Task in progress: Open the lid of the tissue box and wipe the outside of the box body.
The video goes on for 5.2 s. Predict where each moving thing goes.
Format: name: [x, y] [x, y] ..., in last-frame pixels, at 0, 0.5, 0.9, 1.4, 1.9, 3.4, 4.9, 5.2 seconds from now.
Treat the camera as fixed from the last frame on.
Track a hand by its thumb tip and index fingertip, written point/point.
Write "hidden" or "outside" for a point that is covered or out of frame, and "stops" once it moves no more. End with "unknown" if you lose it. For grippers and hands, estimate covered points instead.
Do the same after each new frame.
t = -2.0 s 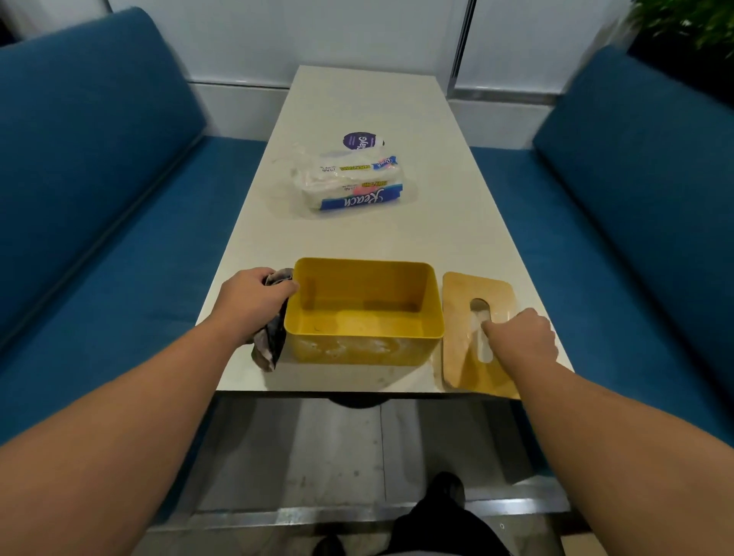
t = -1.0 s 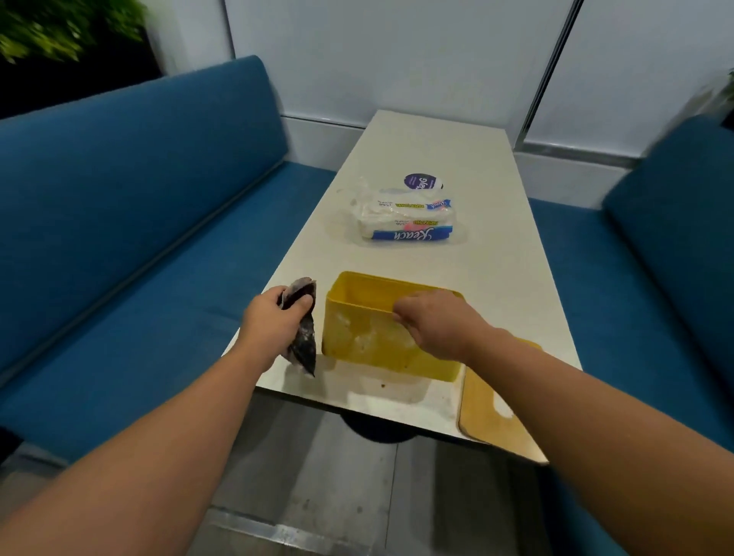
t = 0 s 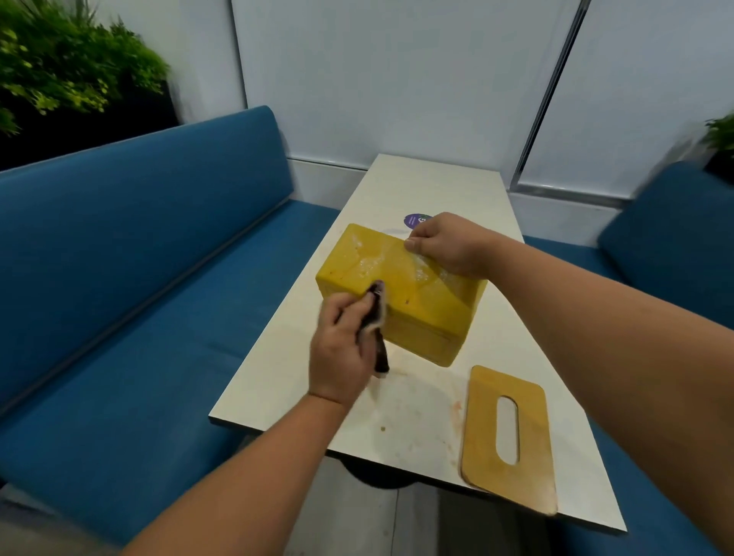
yellow tissue box body: [401, 293] [400, 320] [391, 343] [384, 378] stops
dark patterned cloth: [376, 326] [332, 341] [327, 383] [310, 420] [319, 441] [335, 458] [366, 448] [374, 449]
left hand: [367, 315]/[365, 294] [329, 324]/[325, 305] [311, 349]/[311, 338] [291, 384]/[297, 393] [301, 401]/[299, 398] [316, 409]/[323, 425] [350, 413]/[346, 401] [353, 409]/[351, 400]
right hand: [406, 238]/[403, 243] [396, 265]/[396, 271] [384, 303]/[385, 309] [369, 392]/[379, 401] [329, 379]/[333, 377] [332, 379]/[337, 378] [354, 392]/[348, 397] [357, 389]/[350, 394]

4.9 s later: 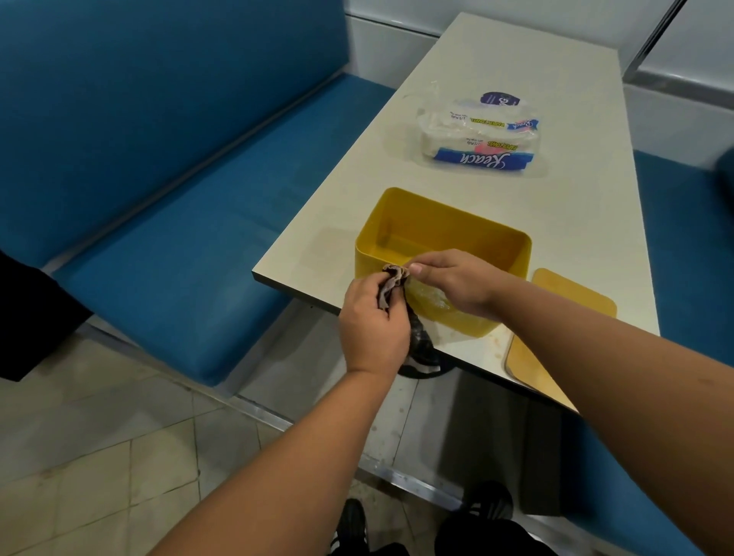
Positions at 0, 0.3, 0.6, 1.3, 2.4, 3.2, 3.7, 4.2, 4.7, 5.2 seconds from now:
dark patterned cloth: [411, 323] [420, 325] [391, 320] [392, 330] [401, 334] [400, 334] [413, 346] [414, 320] [437, 328] [421, 342]
left hand: [399, 286]/[396, 274] [403, 283]/[401, 274] [375, 280]/[371, 272] [382, 291]/[379, 292] [387, 294]/[385, 295] [381, 290]/[383, 298] [400, 302]/[401, 310] [409, 278]/[406, 267] [434, 287]/[430, 278] [417, 302]/[414, 295]
right hand: [406, 267]/[397, 274] [409, 263]/[399, 270] [409, 262]/[401, 262] [409, 262]/[401, 262] [409, 262]/[401, 262] [409, 262]/[403, 259] [408, 264]/[401, 262] [452, 278]/[436, 276] stops

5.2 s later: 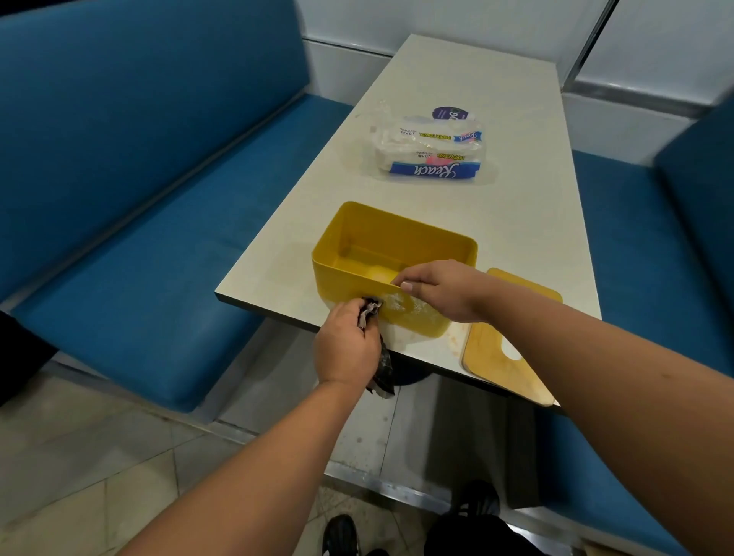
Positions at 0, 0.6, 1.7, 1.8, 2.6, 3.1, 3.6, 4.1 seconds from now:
dark patterned cloth: [380, 346] [384, 344] [396, 349] [395, 352] [402, 359] [400, 354] [436, 348] [426, 348]
left hand: [373, 308]/[371, 302] [373, 304]/[371, 296] [396, 322]/[394, 310] [396, 322]/[394, 310] [378, 313]/[381, 328] [383, 305]/[386, 318] [420, 300]/[424, 298] [409, 301]/[414, 298]
right hand: [401, 281]/[390, 281] [401, 283]/[390, 283] [400, 282]/[390, 282] [401, 282]/[391, 283] [401, 283]/[392, 282] [402, 275]/[396, 278] [417, 285]/[408, 290] [413, 280]/[407, 290]

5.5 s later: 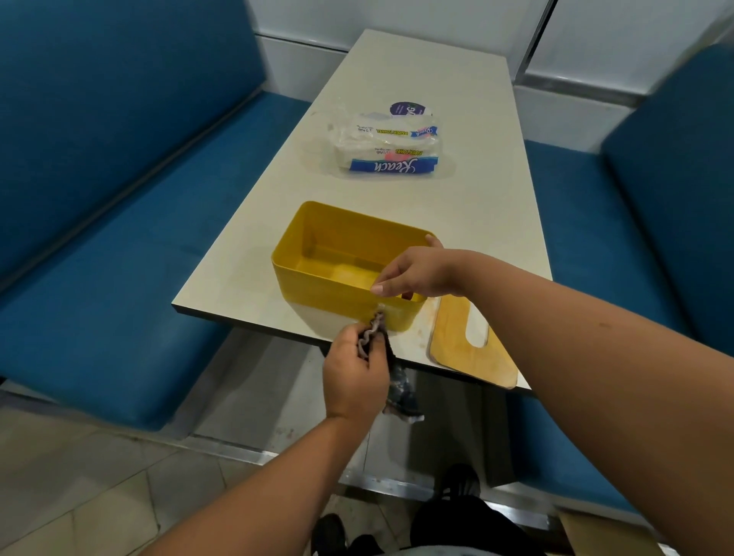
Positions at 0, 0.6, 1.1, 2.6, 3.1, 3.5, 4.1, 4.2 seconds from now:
dark patterned cloth: [390, 366] [414, 348] [415, 354] [402, 365] [405, 359] [315, 335] [367, 342] [420, 364]
left hand: [379, 332]/[377, 330] [391, 305]/[391, 304] [398, 313]/[396, 312] [375, 321]/[374, 329] [383, 317]/[384, 322] [282, 296]/[283, 302] [326, 312]/[327, 308] [392, 321]/[393, 319]

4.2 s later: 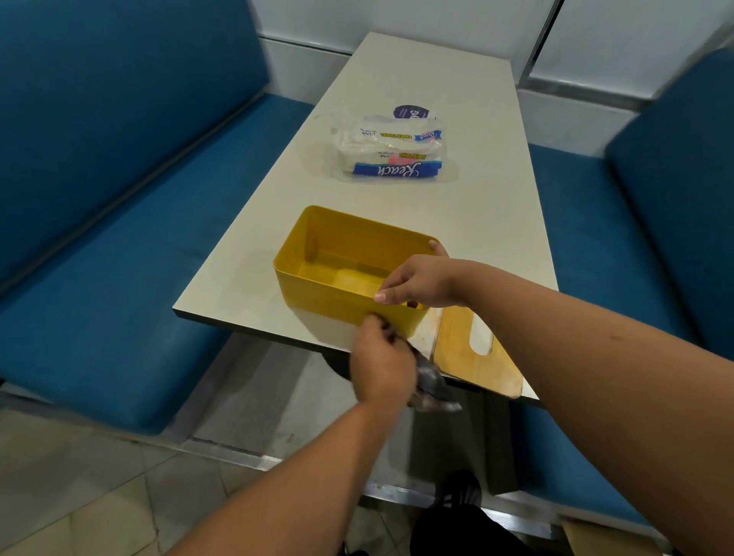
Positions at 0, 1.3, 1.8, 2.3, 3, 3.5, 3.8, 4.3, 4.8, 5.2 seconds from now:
yellow tissue box body: [356, 269] [354, 270] [359, 271] [359, 271] [358, 270] [358, 274] [364, 271] [382, 268] [373, 279] [378, 277]
dark patterned cloth: [423, 373] [429, 364] [322, 328] [363, 319] [372, 314] [252, 285] [256, 297] [300, 378] [279, 388] [332, 360]
left hand: [395, 329]/[396, 326] [426, 330]/[425, 322] [288, 300]/[271, 297] [364, 324]/[364, 306] [377, 318]/[376, 315] [274, 216]/[266, 223] [284, 241]/[274, 251] [349, 308]/[344, 329] [307, 353]/[297, 335] [315, 335]/[307, 325]
right hand: [373, 287]/[373, 297] [373, 286]/[374, 295] [373, 287]/[366, 291] [376, 288]/[367, 293] [375, 286]/[366, 294] [418, 231]/[441, 224] [443, 266]/[445, 272] [430, 208]/[417, 205] [380, 209]/[382, 210] [332, 300]/[342, 308]

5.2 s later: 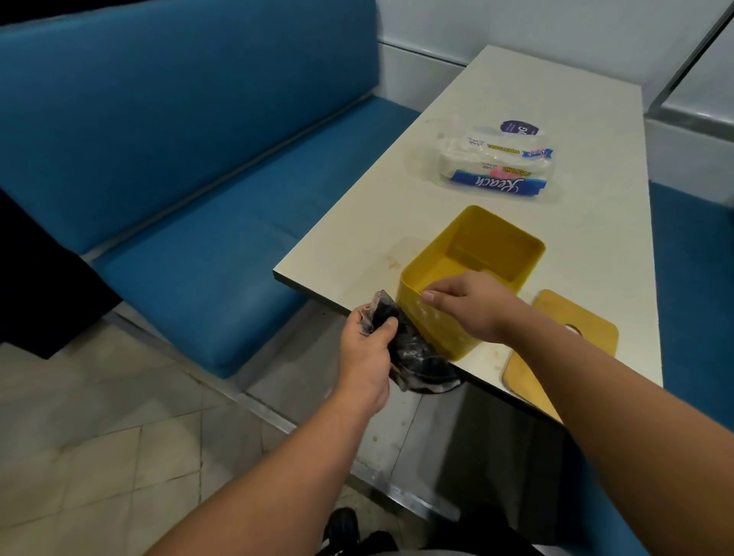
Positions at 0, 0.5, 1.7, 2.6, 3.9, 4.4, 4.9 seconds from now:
dark patterned cloth: [407, 349] [429, 330] [367, 347] [388, 339] [412, 351] [421, 346] [413, 352]
left hand: [395, 321]/[391, 310] [411, 299]/[399, 293] [364, 322]/[361, 316] [385, 310]/[382, 303] [396, 315]/[393, 322] [403, 311]/[398, 316] [394, 309]/[391, 316]
right hand: [422, 291]/[426, 302] [422, 290]/[417, 297] [437, 277]/[442, 301] [416, 283]/[409, 279] stops

